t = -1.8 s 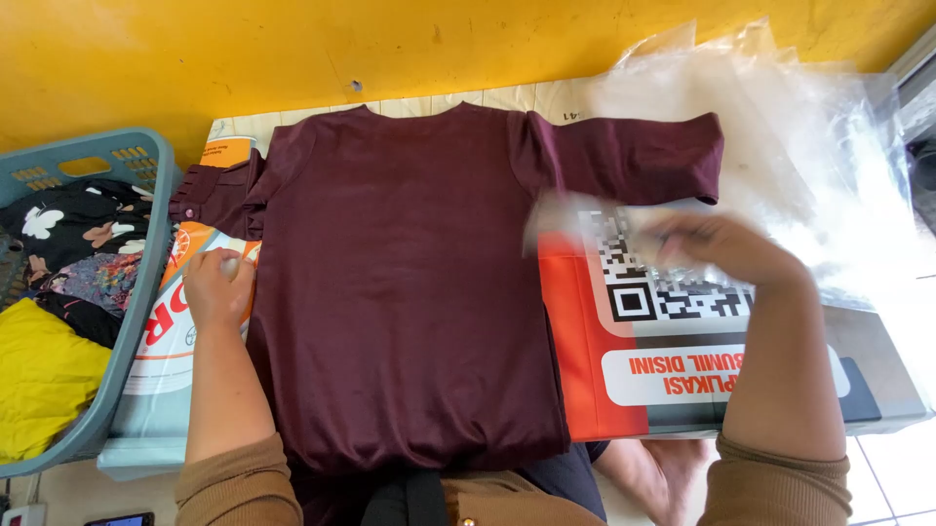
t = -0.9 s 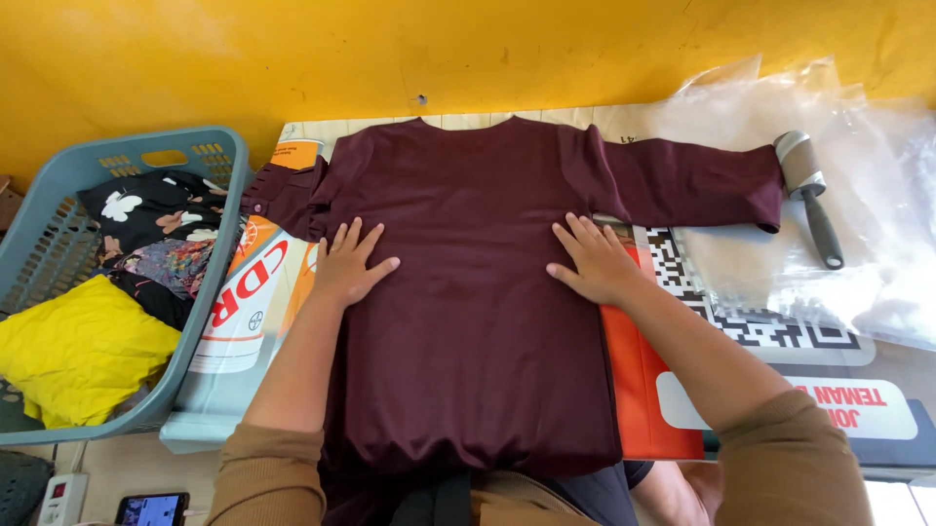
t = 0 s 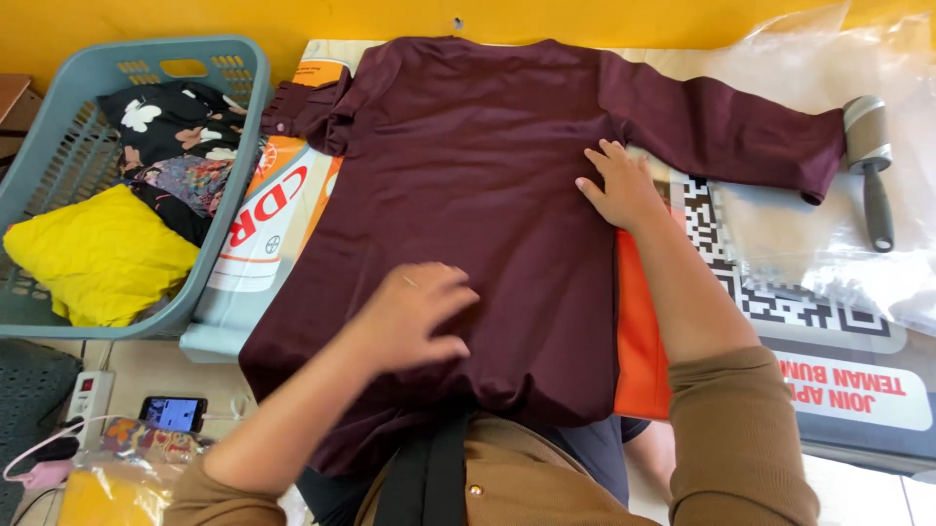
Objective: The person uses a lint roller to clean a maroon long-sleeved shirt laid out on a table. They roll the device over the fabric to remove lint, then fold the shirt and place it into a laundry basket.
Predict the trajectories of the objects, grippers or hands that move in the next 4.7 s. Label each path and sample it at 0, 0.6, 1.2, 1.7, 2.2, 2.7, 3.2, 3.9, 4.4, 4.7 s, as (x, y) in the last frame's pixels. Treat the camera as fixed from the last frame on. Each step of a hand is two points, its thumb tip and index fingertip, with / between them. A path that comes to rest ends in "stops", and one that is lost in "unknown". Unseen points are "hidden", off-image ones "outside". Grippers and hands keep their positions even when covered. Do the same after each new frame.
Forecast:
maroon long-sleeved shirt: (475, 234) (474, 233) (480, 236) (478, 230) (475, 232) (472, 236) (473, 239) (481, 175) (491, 197) (478, 185)
left hand: (468, 350)/(470, 296) (509, 413)/(539, 337) (344, 379)/(344, 340) (272, 350)/(280, 339) (262, 366)/(276, 340) (244, 333)/(253, 320) (171, 215)/(166, 202) (314, 8)/outside (403, 94)/(382, 67) (386, 197)/(371, 161)
right hand: (578, 179)/(588, 153) (583, 441)/(588, 375) (648, 384)/(636, 365) (622, 419)/(616, 378) (638, 402)/(636, 371) (647, 402)/(632, 387) (747, 249)/(786, 235) (638, 20)/outside (598, 86)/(639, 37) (675, 181)/(677, 180)

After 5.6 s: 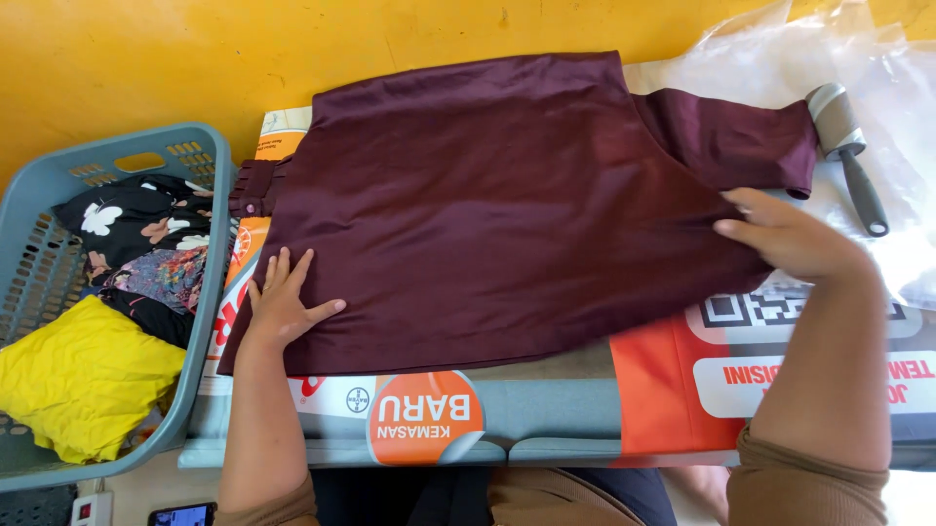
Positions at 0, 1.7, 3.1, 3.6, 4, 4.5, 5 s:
maroon long-sleeved shirt: (483, 216) (481, 249) stops
lint roller with gray handle: (845, 149) hidden (380, 122) (353, 213) (369, 251) (341, 180) (374, 123)
left hand: (342, 303)/(309, 251) (329, 244)/(306, 223) (290, 258)/(284, 235) stops

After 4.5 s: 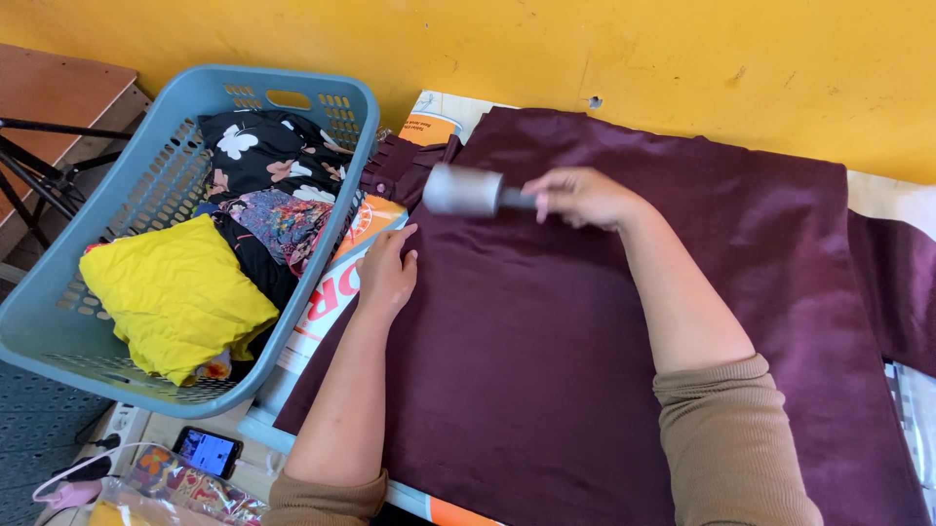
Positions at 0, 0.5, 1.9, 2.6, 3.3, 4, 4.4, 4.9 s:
lint roller with gray handle: (490, 194) (541, 143) (557, 290) (555, 243) (585, 164) (602, 156) (558, 191) (543, 249)
left hand: (411, 254)/(415, 228) (412, 253)/(414, 228) (448, 259)/(438, 230) (455, 264)/(437, 230) stops
right hand: (542, 202)/(531, 191) (563, 169)/(560, 157) (611, 259)/(593, 252) (612, 235)/(595, 223) (618, 190)/(615, 177) (627, 186)/(628, 174) (606, 208)/(603, 196) (605, 234)/(593, 225)

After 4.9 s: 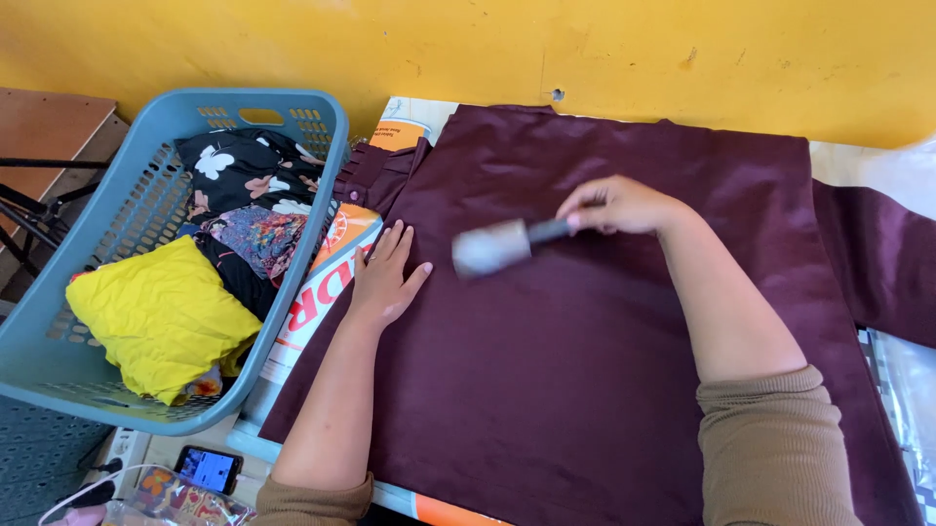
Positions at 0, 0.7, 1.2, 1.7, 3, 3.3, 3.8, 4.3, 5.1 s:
lint roller with gray handle: (515, 241) (552, 154) (600, 191) (591, 265) (590, 187) (580, 216) (624, 151) (615, 157) (618, 195)
right hand: (573, 222)/(561, 214) (586, 180)/(587, 165) (656, 202)/(649, 195) (652, 241)/(636, 236) (650, 187)/(642, 187) (648, 203)/(639, 205) (658, 174)/(654, 174) (666, 174)/(656, 175) (687, 204)/(672, 205)

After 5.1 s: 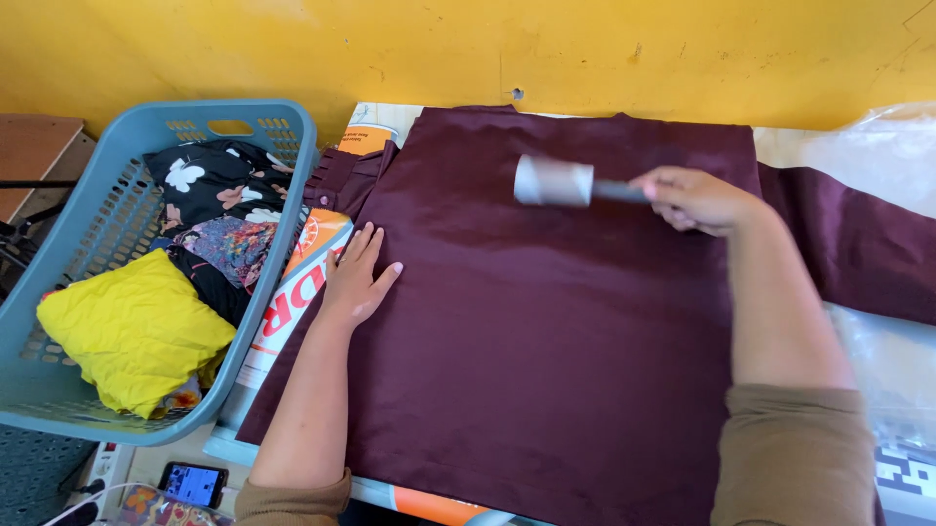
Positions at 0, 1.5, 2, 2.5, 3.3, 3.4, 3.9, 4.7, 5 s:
lint roller with gray handle: (582, 187) (663, 168) (657, 218) (668, 248) (671, 142) (680, 135) (673, 137) (725, 219) (729, 144)
right hand: (647, 192)/(634, 195) (746, 153)/(733, 156) (723, 164)/(709, 170) (707, 174)/(702, 179) (746, 150)/(737, 145) (755, 147)/(745, 143) (757, 142)/(741, 139) (793, 146)/(788, 160) (826, 142)/(809, 147)

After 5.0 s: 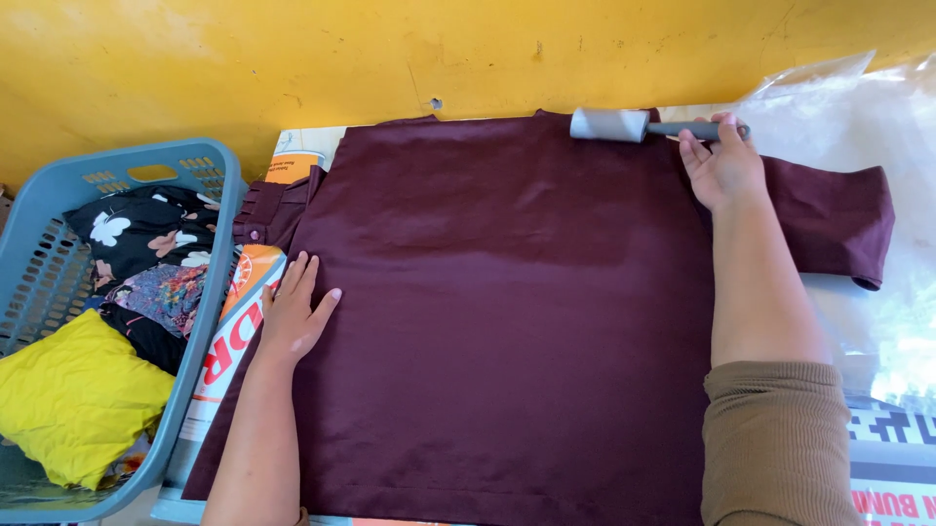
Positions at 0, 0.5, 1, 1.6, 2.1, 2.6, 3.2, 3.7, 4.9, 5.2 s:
lint roller with gray handle: (645, 127) (641, 142) (639, 180) (637, 173) (666, 215) (664, 205) (696, 207) (693, 186) (704, 197) (681, 121)
right hand: (730, 115)/(716, 121) (722, 114)/(715, 123) (701, 118)/(693, 137) (692, 121)/(699, 127) (688, 134)/(685, 148) (682, 128)/(687, 139) (721, 128)/(709, 140) (752, 117)/(744, 129) (749, 116)/(732, 133) (775, 117)/(758, 118)

